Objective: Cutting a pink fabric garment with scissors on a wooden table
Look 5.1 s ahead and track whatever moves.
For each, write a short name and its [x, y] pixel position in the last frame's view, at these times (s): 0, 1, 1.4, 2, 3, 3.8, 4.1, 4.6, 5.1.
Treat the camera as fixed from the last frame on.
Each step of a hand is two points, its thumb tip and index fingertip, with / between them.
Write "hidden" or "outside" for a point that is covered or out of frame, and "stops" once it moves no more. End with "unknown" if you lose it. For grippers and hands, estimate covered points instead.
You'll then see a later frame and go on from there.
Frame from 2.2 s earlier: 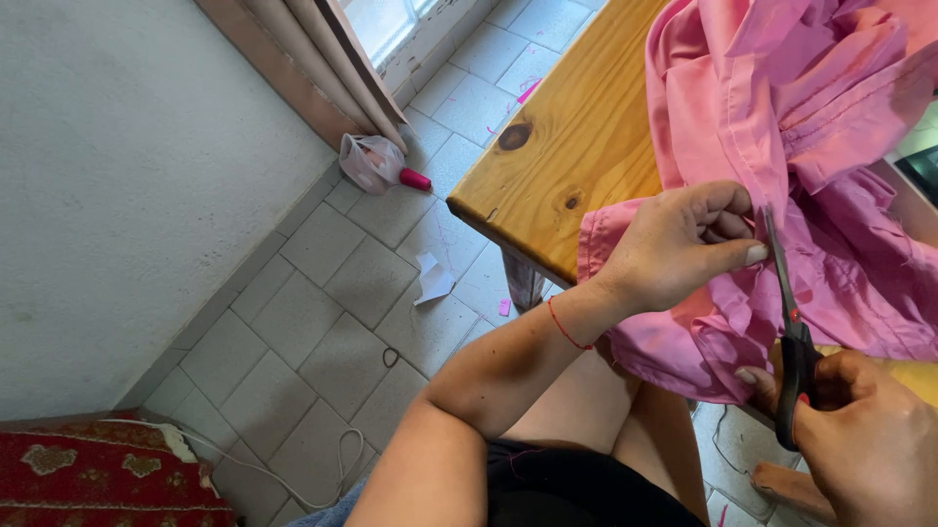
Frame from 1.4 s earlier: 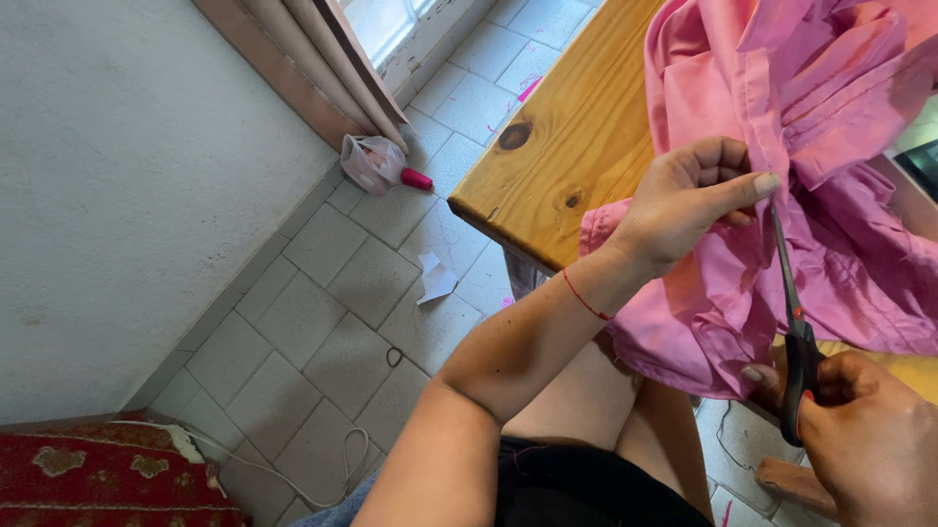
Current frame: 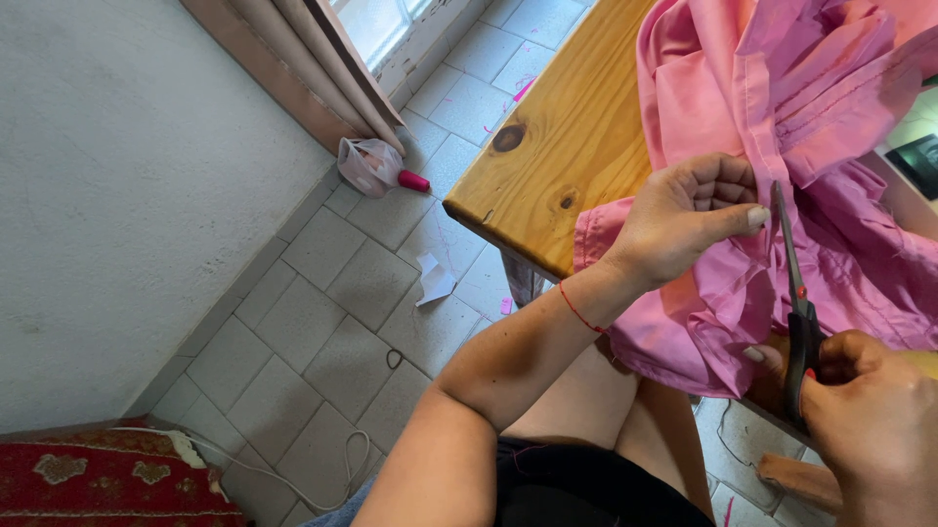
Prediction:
black-handled scissors: [800, 297] [796, 289] [798, 295] [808, 364] [817, 339] [817, 332] [813, 335] [818, 325] [815, 327]
pink fabric garment: [771, 173] [771, 170] [773, 172] [778, 191] [787, 193] stops
left hand: [765, 220]/[763, 183] [758, 224]/[757, 200] [770, 129]/[752, 136] [748, 193]/[751, 183] [778, 226]/[770, 185] [782, 232]/[780, 191] [779, 229]/[777, 189] [785, 238]/[785, 196] [785, 240]/[784, 196]
right hand: [761, 351]/[802, 376] [755, 342]/[800, 362] [767, 348]/[808, 374] [756, 433]/[797, 427] [784, 400]/[822, 407] [779, 386]/[814, 400] [764, 387]/[812, 408] [767, 374]/[813, 393] [766, 382]/[809, 406]

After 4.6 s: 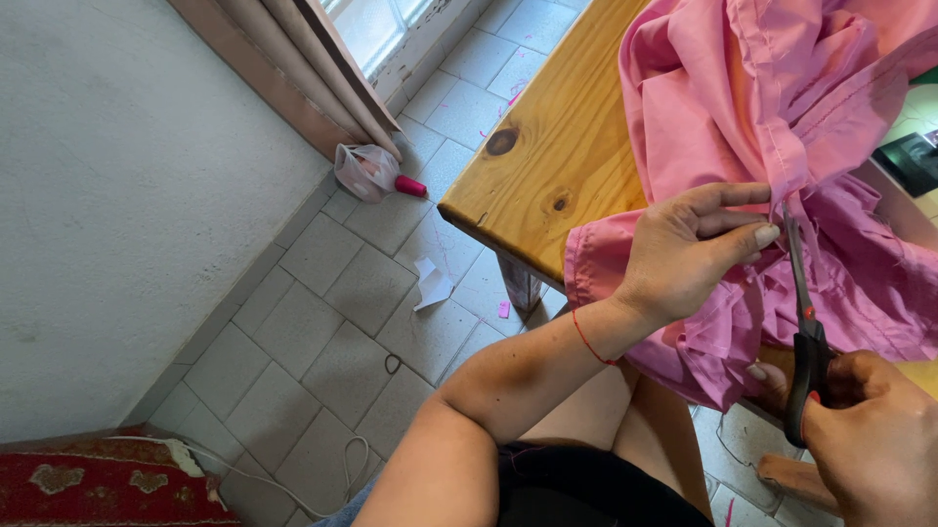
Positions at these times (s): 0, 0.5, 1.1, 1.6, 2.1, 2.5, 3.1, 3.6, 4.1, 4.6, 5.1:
black-handled scissors: [808, 319] [805, 321] [806, 328] [808, 353] [819, 346] [820, 326] [816, 323] [813, 320] [810, 324] [812, 326] [823, 320]
pink fabric garment: [774, 184] [775, 187] [780, 190] [781, 190] [787, 191] [783, 188] [780, 188] [781, 187] [781, 191] [788, 193] [792, 191]
left hand: [772, 233]/[772, 192] [773, 235]/[770, 192] [796, 178]/[784, 178] [775, 212]/[774, 193] [786, 226]/[785, 201] [781, 228]/[781, 203] [783, 232]/[783, 206] [784, 236]/[783, 212] [761, 147]/[759, 144] [793, 178]/[776, 175] [793, 215]/[794, 193]
right hand: [759, 368]/[805, 387] [759, 377]/[801, 400] [761, 380]/[802, 410] [752, 415]/[799, 423] [767, 396]/[820, 397] [815, 401]/[834, 383] [766, 375]/[811, 391] [758, 367]/[808, 392] [758, 374]/[809, 391] [759, 378]/[810, 388] [813, 393]/[832, 377]

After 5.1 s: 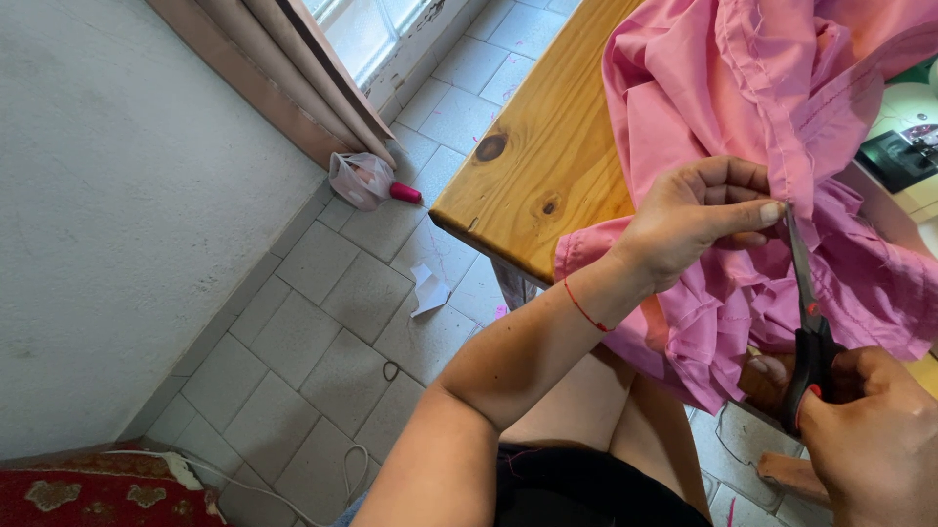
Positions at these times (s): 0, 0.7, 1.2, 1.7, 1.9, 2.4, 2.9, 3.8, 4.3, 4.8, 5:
black-handled scissors: [811, 315] [808, 310] [812, 313] [813, 317] [810, 322] [813, 311] [815, 305] [818, 359] [823, 382] [830, 368] [830, 366]
left hand: [775, 211]/[775, 189] [778, 227]/[778, 191] [788, 189]/[786, 166] [791, 210]/[787, 173] [788, 210]/[787, 171] [790, 229]/[792, 184] [792, 236]/[791, 192] [803, 215]/[796, 201] [807, 276]/[805, 210] [811, 273]/[807, 213] [809, 269]/[806, 211]
right hand: [804, 388]/[822, 371] [754, 367]/[805, 372] [801, 386]/[815, 379] [799, 385]/[816, 382] [755, 377]/[798, 382] [758, 368]/[805, 372] [758, 361]/[800, 374] [759, 401]/[806, 423] [761, 414]/[814, 448] [759, 400]/[811, 425] [762, 406]/[823, 432]

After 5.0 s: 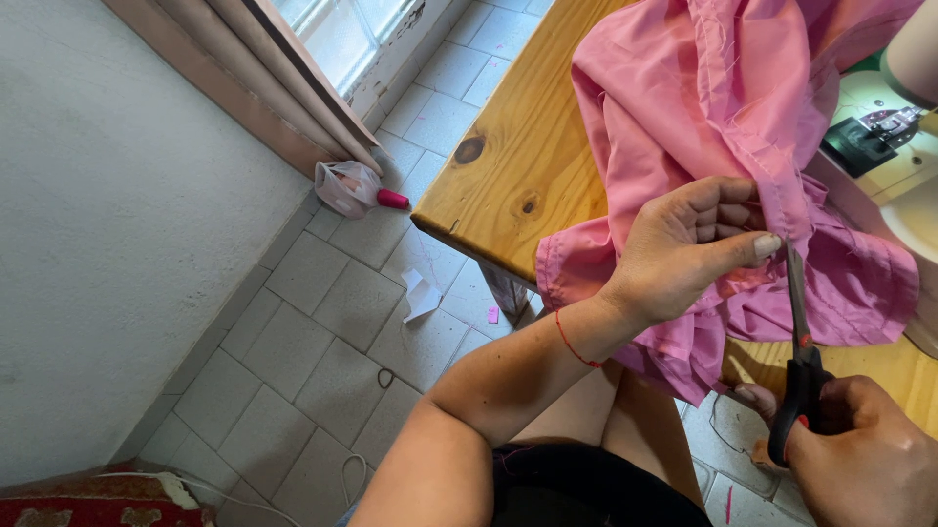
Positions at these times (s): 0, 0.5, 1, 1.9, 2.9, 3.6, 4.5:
black-handled scissors: [803, 346] [802, 338] [800, 320] [797, 326] [797, 308] [801, 331] [799, 334]
left hand: [773, 251]/[768, 195] [765, 249]/[766, 195] [766, 255]/[760, 201] [768, 222]/[765, 176] [766, 242]/[759, 192] [766, 226]/[763, 185] [766, 242]/[763, 193]
right hand: [740, 388]/[800, 410] [746, 380]/[808, 398] [745, 365]/[800, 382] [760, 376]/[801, 390] [783, 372]/[806, 371] [746, 374]/[795, 398] [749, 381]/[799, 396]

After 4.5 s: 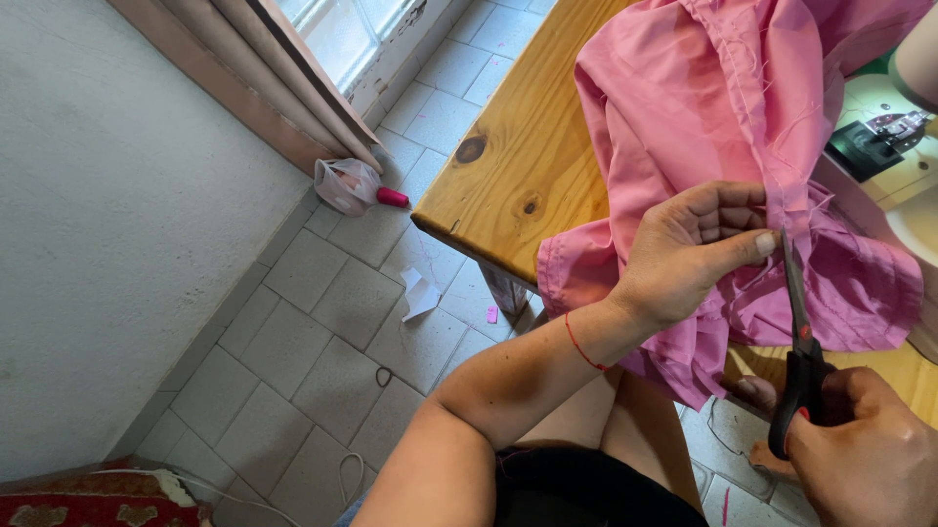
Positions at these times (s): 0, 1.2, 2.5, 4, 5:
black-handled scissors: [803, 338] [805, 332] [819, 334] [816, 334] [823, 346]
left hand: [771, 245]/[769, 196] [779, 184]/[779, 181] [776, 249]/[781, 213] [779, 243]/[782, 211] [785, 206]/[787, 187]
right hand: [751, 384]/[802, 400] [770, 399]/[807, 396] [765, 376]/[823, 394] [772, 382]/[820, 396] [773, 385]/[818, 412]

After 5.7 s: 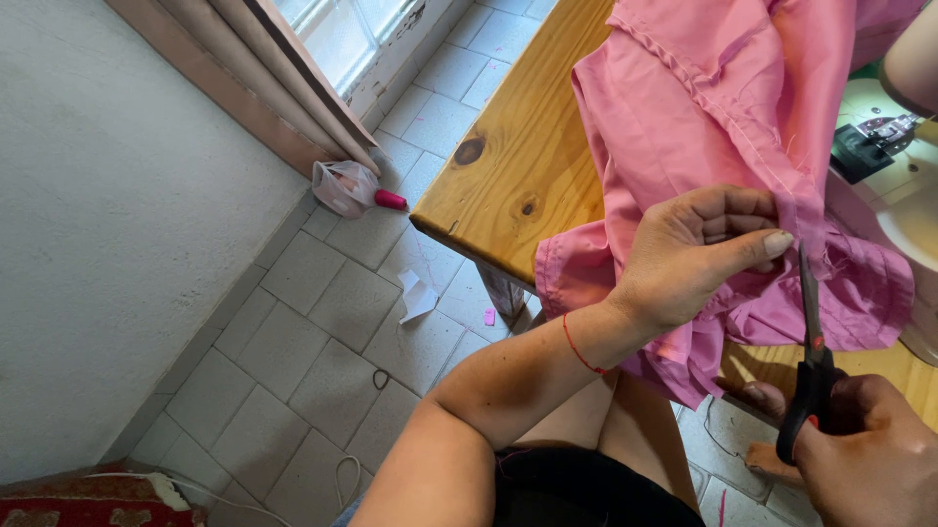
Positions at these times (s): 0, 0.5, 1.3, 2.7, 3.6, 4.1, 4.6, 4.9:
black-handled scissors: [816, 348] [809, 340] [810, 336] [809, 339] [802, 332] [805, 349] [807, 336] [806, 324]
left hand: [782, 241]/[780, 209] [776, 245]/[776, 213] [777, 251]/[777, 221] [773, 239]/[774, 209] [762, 205]/[760, 173] [769, 230]/[764, 184] [768, 239]/[773, 189] [767, 243]/[771, 194]
right hand: [755, 385]/[811, 410] [749, 381]/[803, 392] [755, 374]/[799, 399] [751, 385]/[804, 403] [750, 376]/[796, 397] [754, 386]/[800, 414] [749, 379]/[802, 396] [751, 370]/[800, 382]

